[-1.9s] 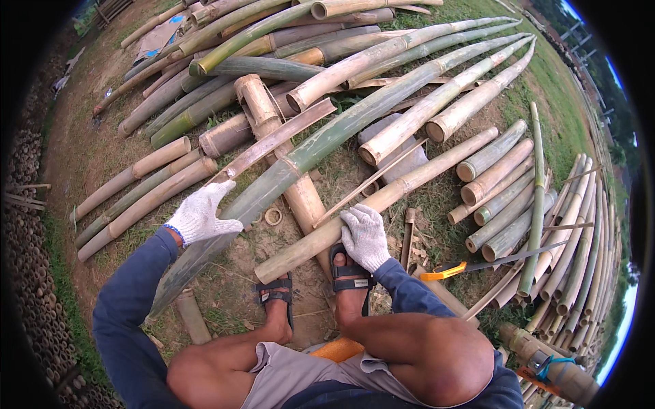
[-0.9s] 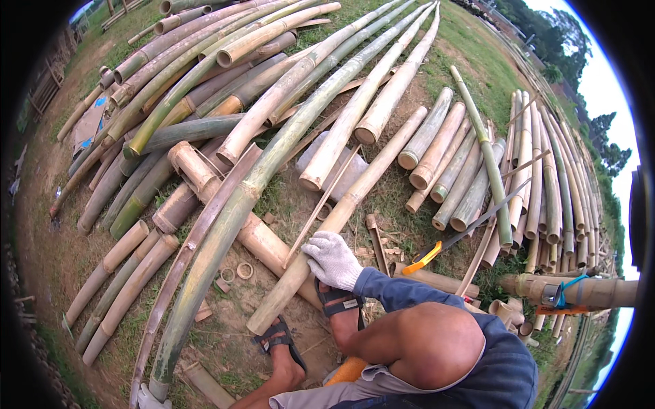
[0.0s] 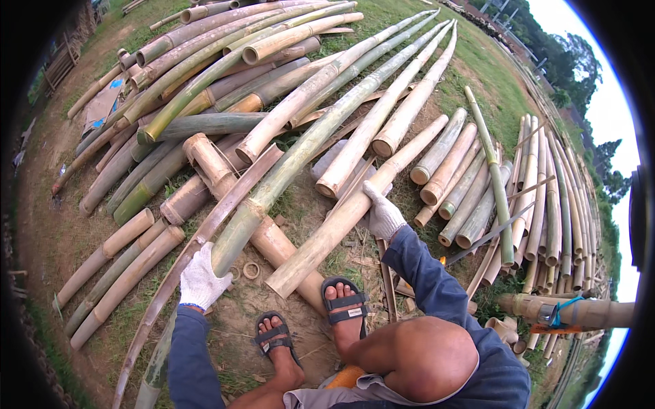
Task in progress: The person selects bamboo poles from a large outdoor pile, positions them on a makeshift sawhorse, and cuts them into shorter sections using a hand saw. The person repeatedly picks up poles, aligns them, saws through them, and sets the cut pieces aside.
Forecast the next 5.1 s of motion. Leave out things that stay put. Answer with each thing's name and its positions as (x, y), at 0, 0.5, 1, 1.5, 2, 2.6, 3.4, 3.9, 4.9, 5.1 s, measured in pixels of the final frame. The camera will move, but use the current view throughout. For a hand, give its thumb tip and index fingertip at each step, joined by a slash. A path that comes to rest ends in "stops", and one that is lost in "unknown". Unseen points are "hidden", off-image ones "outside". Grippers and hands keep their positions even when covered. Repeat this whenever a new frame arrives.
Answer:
long green bamboo pole: (281, 176) (270, 186) (229, 239) (241, 223) (257, 206) (254, 210) (271, 195) (257, 203) (284, 170) (284, 172)
split bamboo strip: (184, 261) (184, 261) (184, 261) (184, 261) (157, 301) (142, 340) (160, 377) (146, 363) (172, 315) (175, 314)
tan bamboo pole: (360, 201) (397, 167) (391, 179) stops
left hand: (228, 276)/(209, 243) (194, 320)/(176, 292) (200, 316)/(175, 292) (199, 315)/(175, 293) (179, 296)/(161, 277) (176, 314)/(164, 303) (187, 333)/(167, 335) (170, 358)/(149, 351) (228, 281)/(205, 248) (225, 285)/(205, 256)
right hand: (366, 184)/(357, 188) (392, 180)/(403, 174) (321, 285)/(317, 265) (316, 295)/(309, 283) (310, 306)/(305, 294) (317, 285)/(295, 267) (241, 257)/(208, 246) (210, 278)/(189, 261) (247, 236)/(234, 209) (251, 236)/(231, 212)

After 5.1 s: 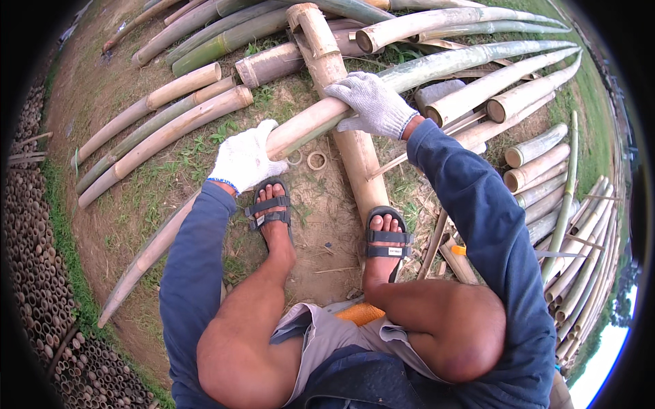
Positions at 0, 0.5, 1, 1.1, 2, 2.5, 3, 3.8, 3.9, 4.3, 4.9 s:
long green bamboo pole: (404, 77) (380, 90) (375, 75) (374, 76) (367, 69) (399, 80) (396, 86) (394, 91) stops
split bamboo strip: (220, 182) (199, 189) (193, 172) (197, 162) (196, 144) (176, 208) (182, 204) (189, 200) stops
yellow-handled hand saw: (501, 254) (501, 254) (501, 254) (501, 254) (506, 270) (442, 186) (393, 189) (388, 232) (389, 233) (396, 244) (390, 228)
left hand: (285, 166)/(273, 127) (257, 189)/(247, 148) (248, 183)/(238, 144) (246, 183)/(235, 144) (241, 173)/(233, 138) (260, 183)/(243, 143) (263, 184)/(248, 147) (296, 165)/(273, 118) (300, 163)/(275, 119) (299, 161)/(276, 134) (299, 162)/(274, 135)
right hand: (338, 125)/(327, 91) (360, 175)/(364, 144) (454, 260)/(448, 255) (461, 255)/(454, 250) (444, 227)/(449, 220) (428, 197)/(440, 179) (425, 193)/(420, 171) (374, 230)/(380, 209) (372, 232)/(379, 207) (388, 262)/(400, 228) (372, 249)/(382, 218)

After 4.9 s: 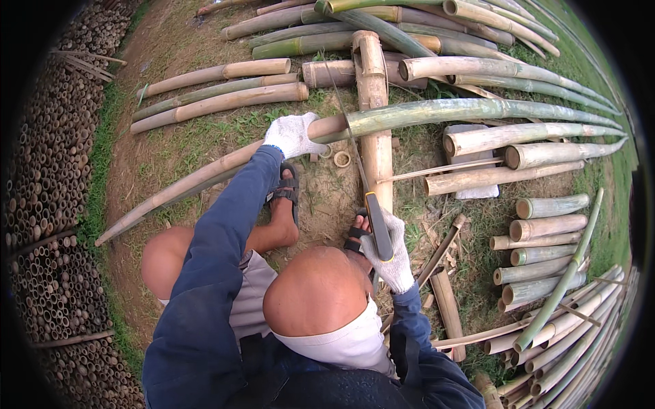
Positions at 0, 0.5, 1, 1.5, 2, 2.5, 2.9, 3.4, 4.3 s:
long green bamboo pole: (418, 112) (416, 113) (418, 111) (416, 113) (399, 114) (396, 112) (401, 110) (416, 107) (419, 115)
split bamboo strip: (225, 164) (224, 162) (225, 157) (209, 150) stops
yellow-handled hand saw: (362, 174) (345, 117) (349, 136) (351, 144) (350, 141) (375, 165) (354, 154) (340, 118) (357, 180)
right hand: (361, 239)/(377, 211) (350, 179)/(364, 154) (355, 198)/(370, 172) (359, 201)/(374, 174) (373, 205)/(383, 182) (395, 208)/(405, 190) (373, 217)/(385, 193) (354, 175)/(365, 150) (369, 232)/(390, 205)

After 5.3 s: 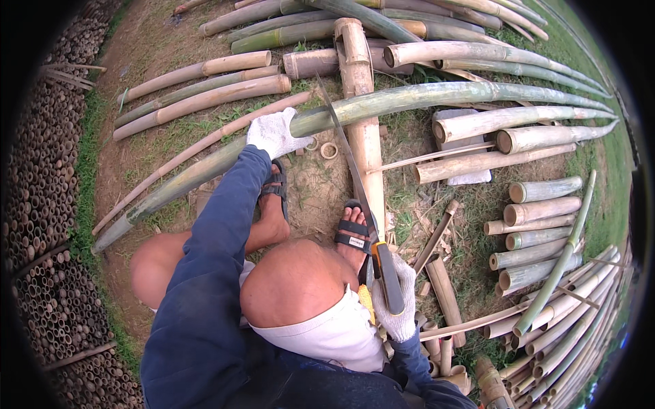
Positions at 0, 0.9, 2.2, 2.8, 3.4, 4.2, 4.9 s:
long green bamboo pole: (401, 99) (407, 97) (406, 96) (406, 87) (396, 88) stops
yellow-handled hand saw: (365, 210) (338, 123) (340, 137) (343, 135) (358, 190) (361, 190) (351, 164)
left hand: (311, 140)/(293, 115) (313, 140)/(294, 117) (312, 141)/(291, 117) (304, 128)/(292, 101) (302, 127)/(290, 105) (301, 128)/(290, 105) (303, 130)/(295, 103)
right hand: (373, 281)/(386, 253) (349, 182)/(360, 158) (344, 186)/(356, 162) (348, 193)/(363, 163) (368, 261)/(379, 238) (373, 261)/(379, 238) (366, 227)/(375, 203)

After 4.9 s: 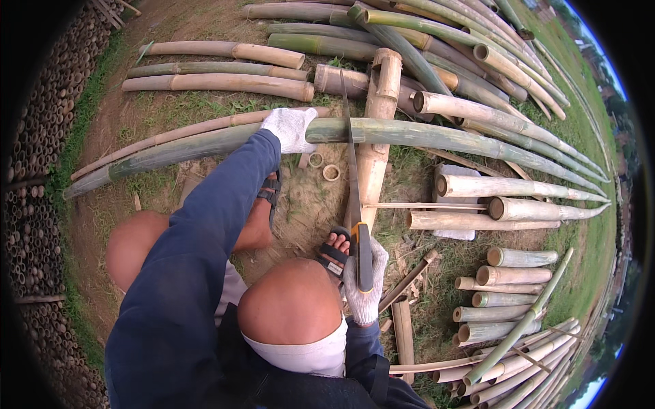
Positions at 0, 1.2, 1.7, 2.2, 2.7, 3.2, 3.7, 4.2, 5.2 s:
long green bamboo pole: (414, 134) (418, 136) (420, 139) (422, 140) (420, 137) (417, 139) (416, 141) (422, 150) (416, 147)
yellow-handled hand saw: (354, 194) (353, 243) (349, 248) (371, 205) (421, 195) (397, 236) (380, 281) (372, 201) (354, 167)
left hand: (314, 145)/(315, 116) (313, 145)/(314, 117) (315, 149)/(313, 122) (315, 152)/(311, 123) (311, 149)/(308, 119) (307, 151)/(307, 122) (306, 152)/(307, 122) (311, 161)/(310, 133) (326, 154)/(329, 131)
right hand: (351, 258)/(366, 238) (348, 289)/(362, 269) (348, 301)/(362, 282) (342, 222)/(358, 203) (336, 183)/(351, 164) (334, 249)/(350, 223) (336, 316)/(352, 294) (338, 214)/(356, 194) (347, 192)/(364, 175)

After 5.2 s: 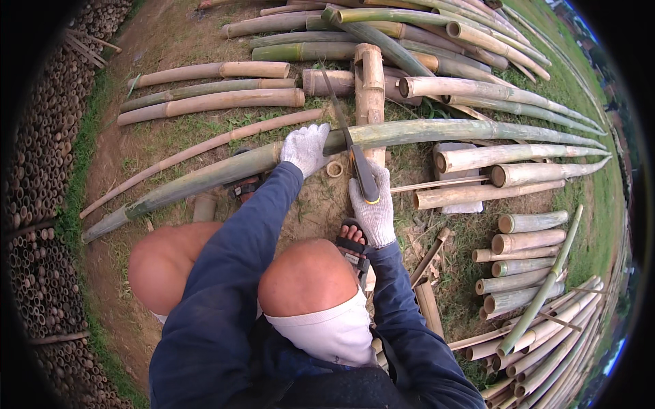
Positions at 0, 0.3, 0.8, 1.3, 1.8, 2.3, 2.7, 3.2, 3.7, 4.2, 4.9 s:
long green bamboo pole: (409, 131) (411, 130) (411, 126) (408, 126) (458, 125) (458, 125) (458, 125) (458, 125) (458, 125) (458, 125) (495, 130)
short green bamboo section: hidden hidden hidden hidden (209, 175) (163, 199) (163, 213) (151, 297) (157, 305) (159, 249) hidden
yellow-handled hand saw: (349, 138) (367, 177) (371, 175) (377, 188) (387, 163) (294, 217) (294, 217) (294, 217) (294, 217) (422, 190) (473, 244)
left hand: (326, 152)/(325, 130) (326, 151)/(325, 128) (324, 148)/(323, 127) (320, 160)/(318, 127) (218, 162)/(231, 134) (159, 184)/(169, 192) (156, 197)/(165, 194) (140, 323)/(144, 318) (171, 271)/(149, 271) (223, 175)/(211, 157) (354, 149)/(360, 119)
right hand: (352, 183)/(365, 164) (359, 228)/(376, 208) (357, 215)/(368, 198) (384, 249)/(407, 229) (411, 222)/(402, 193) (336, 165)/(323, 131) (341, 147)/(326, 117) (221, 178)/(196, 166) (333, 216)/(330, 192) (407, 218)/(429, 206) (452, 253)/(454, 250)

